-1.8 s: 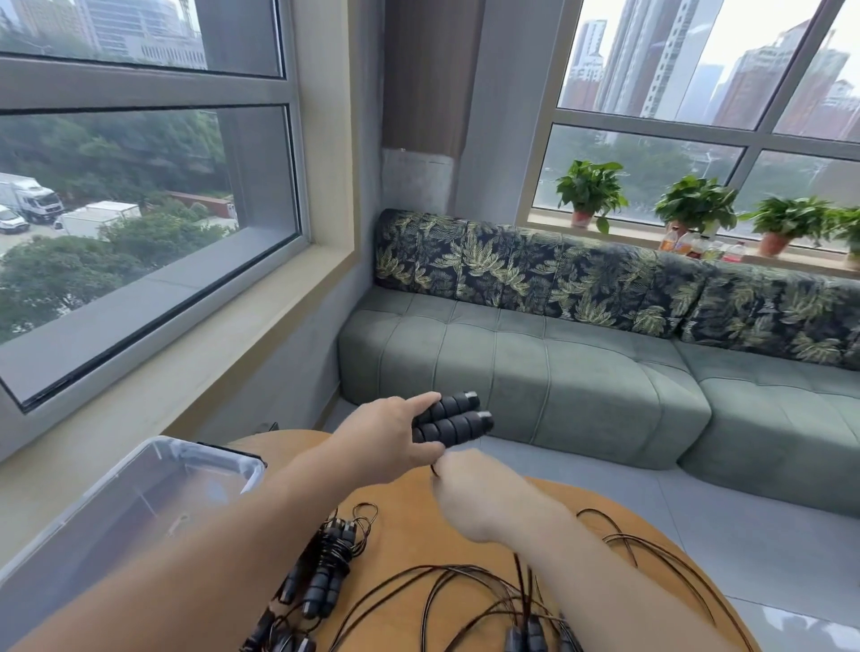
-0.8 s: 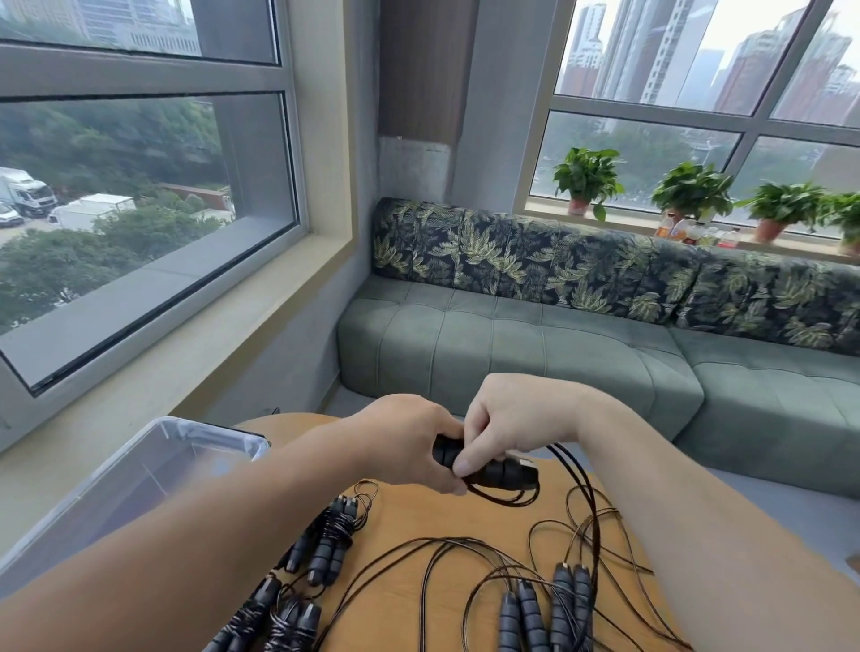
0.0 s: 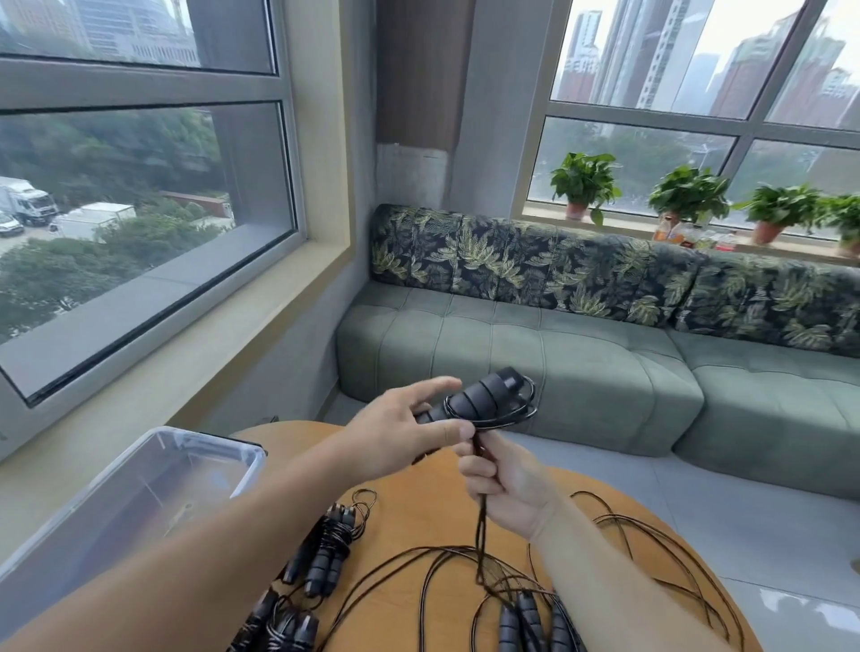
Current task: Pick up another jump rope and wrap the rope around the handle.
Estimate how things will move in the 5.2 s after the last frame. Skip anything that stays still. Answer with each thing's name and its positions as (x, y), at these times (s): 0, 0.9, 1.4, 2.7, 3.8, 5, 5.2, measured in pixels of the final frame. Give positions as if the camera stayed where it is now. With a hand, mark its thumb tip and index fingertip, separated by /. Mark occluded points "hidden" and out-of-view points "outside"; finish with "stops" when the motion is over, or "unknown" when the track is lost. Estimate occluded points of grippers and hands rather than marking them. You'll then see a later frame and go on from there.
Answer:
black jump rope with foam handles: (470, 406) (462, 473) (464, 399) (459, 430) (449, 489) (433, 425) (448, 441)
left hand: (478, 432)/(468, 387) (458, 503)/(446, 462) (466, 439)/(453, 373) (421, 456)/(434, 435) (440, 471)/(430, 460) (433, 439)/(423, 406) (439, 454)/(435, 428)
right hand: (459, 423)/(457, 429) (439, 458)/(449, 437) (433, 415)/(432, 416) (471, 421)/(461, 423) (436, 463)/(452, 454) (450, 437)/(461, 441) (445, 427)/(452, 430)

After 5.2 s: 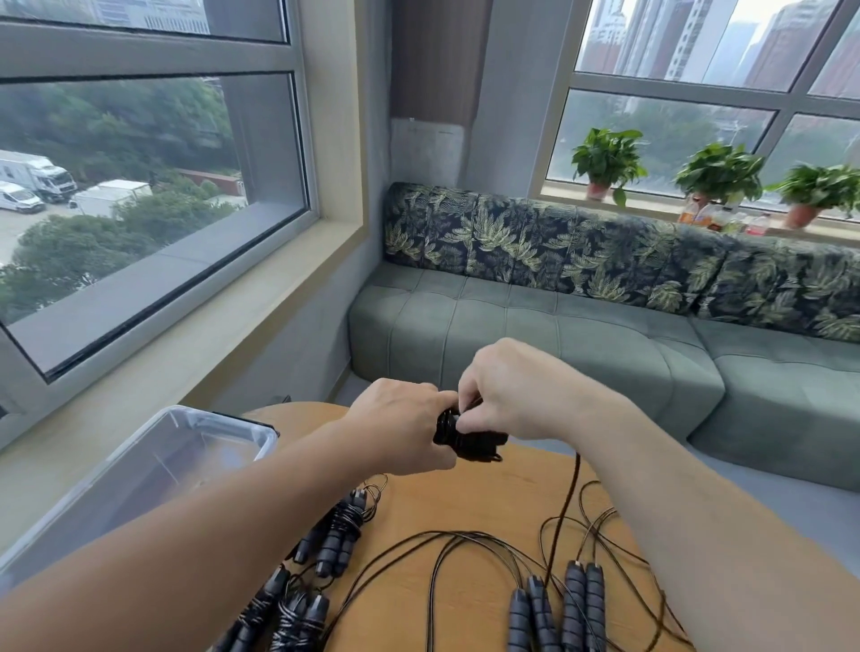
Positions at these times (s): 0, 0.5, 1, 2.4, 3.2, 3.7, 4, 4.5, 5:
black jump rope with foam handles: (464, 433) (475, 455) (460, 404) (469, 432) (437, 427) (453, 495) (454, 494) (465, 487) (457, 448)
left hand: (454, 446)/(450, 418) (482, 489)/(459, 451) (470, 427)/(463, 376) (486, 457)/(480, 427) (444, 446)/(446, 391) (475, 534)/(472, 463) (475, 510)/(480, 462) (480, 494)/(479, 454) (474, 436)/(487, 411)
right hand: (461, 419)/(469, 422) (466, 414)/(467, 419) (470, 414)/(465, 413) (473, 400)/(476, 406) (460, 477)/(475, 495) (463, 477)/(470, 471) (465, 465)/(469, 460) (466, 447)/(466, 444) (475, 431)/(462, 436)

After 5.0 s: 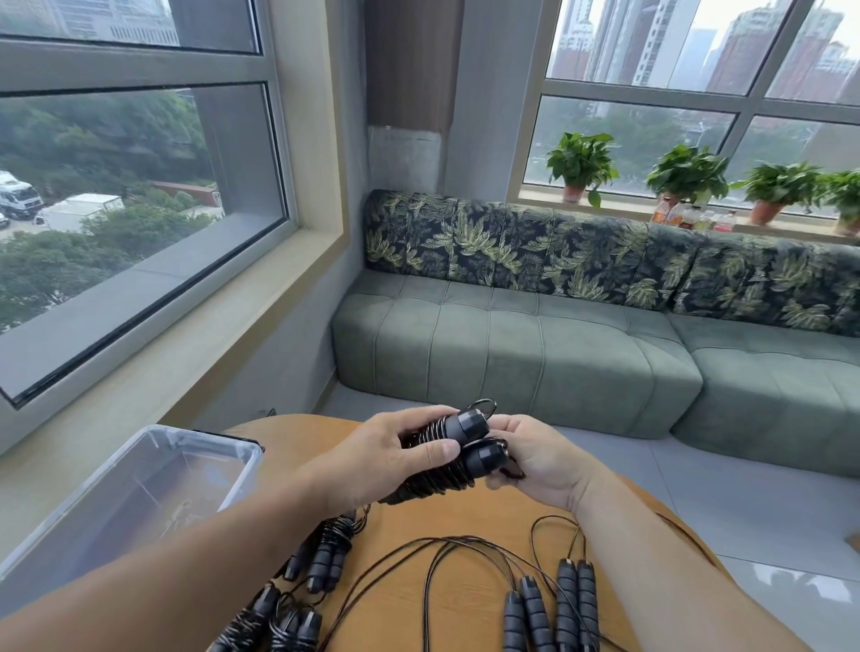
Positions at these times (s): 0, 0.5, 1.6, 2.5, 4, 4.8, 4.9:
black jump rope with foam handles: (443, 454) (444, 432) (437, 436) (430, 444) (430, 412) (436, 426) (438, 434)
left hand: (460, 441)/(472, 416) (459, 441)/(452, 409) (453, 452)/(431, 420) (445, 458)/(426, 424) (442, 417)/(418, 393) (457, 435)/(426, 417) (456, 442)/(428, 424)
right hand: (461, 436)/(449, 441) (493, 398)/(487, 403) (460, 423)/(466, 421) (462, 428)/(466, 426) (457, 432)/(461, 424) (518, 418)/(473, 440) (474, 428)/(440, 449)

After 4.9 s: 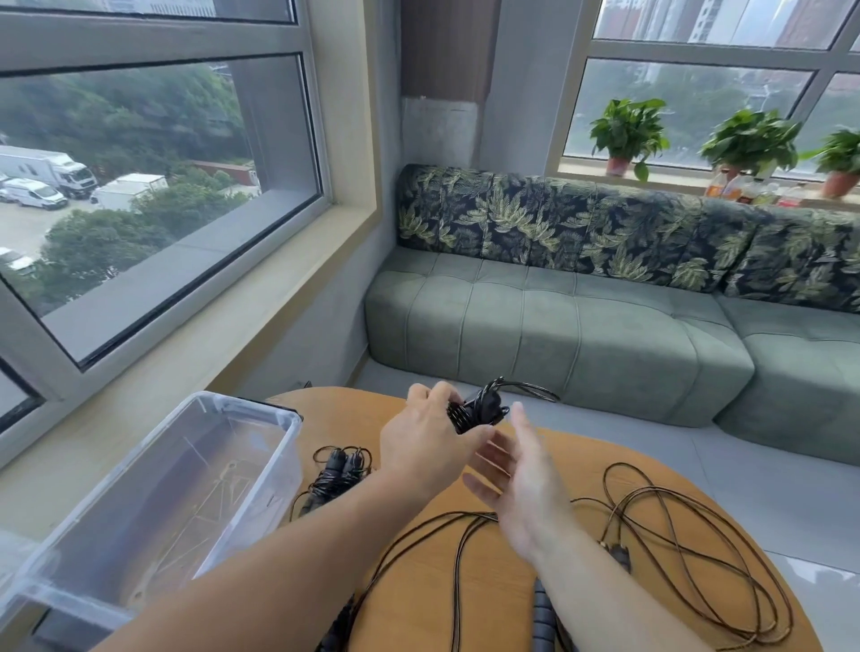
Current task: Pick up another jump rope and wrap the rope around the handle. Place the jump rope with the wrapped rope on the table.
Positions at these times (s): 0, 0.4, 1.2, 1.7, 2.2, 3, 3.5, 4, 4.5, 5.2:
black jump rope with foam handles: (473, 411) (463, 465) (291, 565) (271, 569) (279, 569) (301, 572) stops
black jump rope with foam handles: (548, 618) (548, 618) (548, 618) (548, 618) (548, 618) (548, 618) (556, 609) (527, 598) (488, 585) (491, 394)
left hand: (493, 421)/(463, 401) (450, 490)/(455, 452) (260, 601)/(277, 557) (250, 610)/(254, 566) (271, 604)/(266, 566) (485, 544)/(483, 568) (556, 622)/(528, 613) (510, 585)/(517, 594) (514, 592)/(498, 606) (509, 412)/(503, 407)
right hand: (512, 407)/(475, 426) (450, 474)/(446, 470) (298, 587)/(297, 584) (274, 586)/(282, 588) (295, 579)/(298, 592) (513, 543)/(505, 565) (568, 619)/(588, 622) (535, 626)/(536, 645) (475, 613)/(486, 633) (564, 355)/(532, 365)

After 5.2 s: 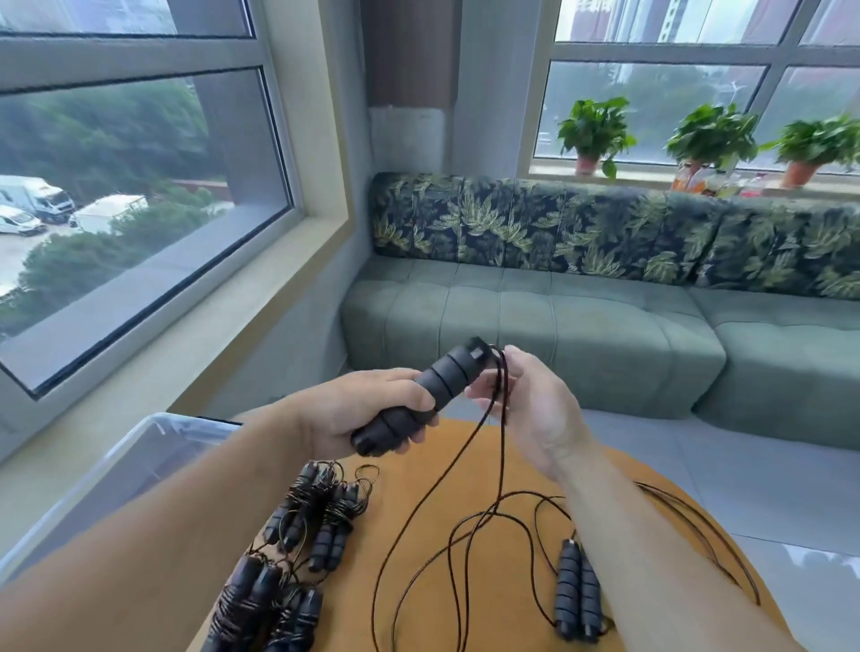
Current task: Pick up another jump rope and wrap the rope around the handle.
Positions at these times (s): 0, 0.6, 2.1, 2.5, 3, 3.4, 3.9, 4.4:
black jump rope with foam handles: (423, 394) (451, 307) (434, 363) (440, 364) (420, 379) (427, 382) (430, 377) (440, 376)
left hand: (433, 411)/(440, 406) (465, 329)/(449, 310) (458, 382)/(451, 381) (465, 383)/(446, 369) (455, 373)/(451, 379) (442, 396)/(452, 394) (418, 410)/(437, 388) (423, 417)/(436, 391)
right hand: (501, 351)/(471, 362) (462, 345)/(463, 367) (438, 423)/(450, 446) (425, 429)/(434, 451) (467, 366)/(466, 375) (446, 355)/(444, 343) (450, 335)/(451, 339) (432, 346)/(443, 353)

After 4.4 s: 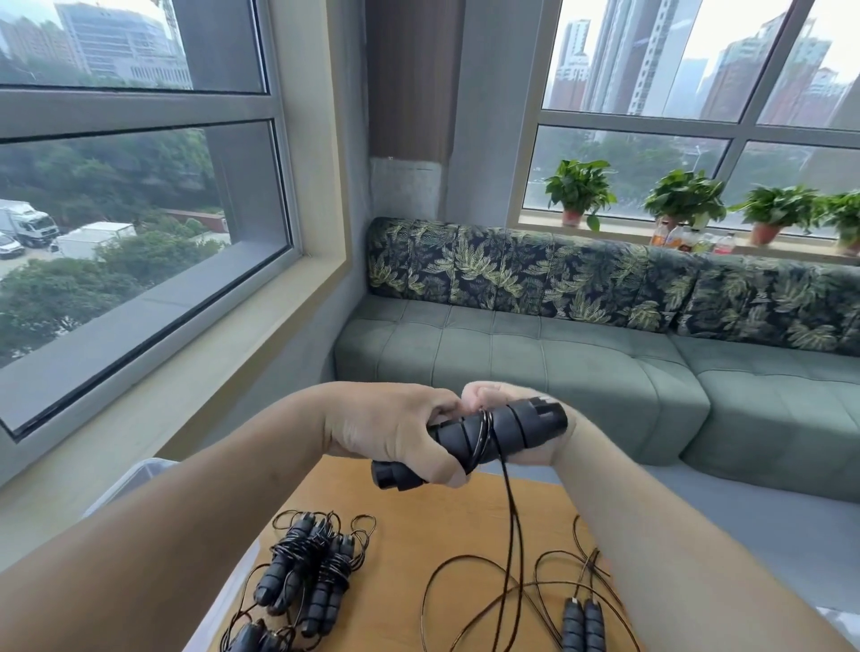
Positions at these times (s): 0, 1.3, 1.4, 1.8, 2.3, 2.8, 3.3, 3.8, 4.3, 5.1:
black jump rope with foam handles: (470, 441) (472, 470) (481, 479) (469, 398) (432, 441) (449, 478) (438, 387) (432, 410) (460, 455) (435, 407)
left hand: (460, 485)/(463, 454) (442, 499)/(463, 449) (448, 515)/(468, 461) (466, 444)/(462, 370) (411, 467)/(428, 414) (411, 508)/(457, 452) (430, 422)/(430, 375) (408, 430)/(431, 374) (423, 485)/(459, 428) (420, 434)/(433, 375)
right hand: (459, 409)/(467, 415) (456, 446)/(465, 433) (461, 450)/(471, 437) (469, 417)/(462, 431) (462, 464)/(476, 482) (451, 446)/(464, 440) (438, 408)/(430, 428) (438, 457)/(444, 477) (451, 411)/(468, 416) (460, 448)/(479, 472)

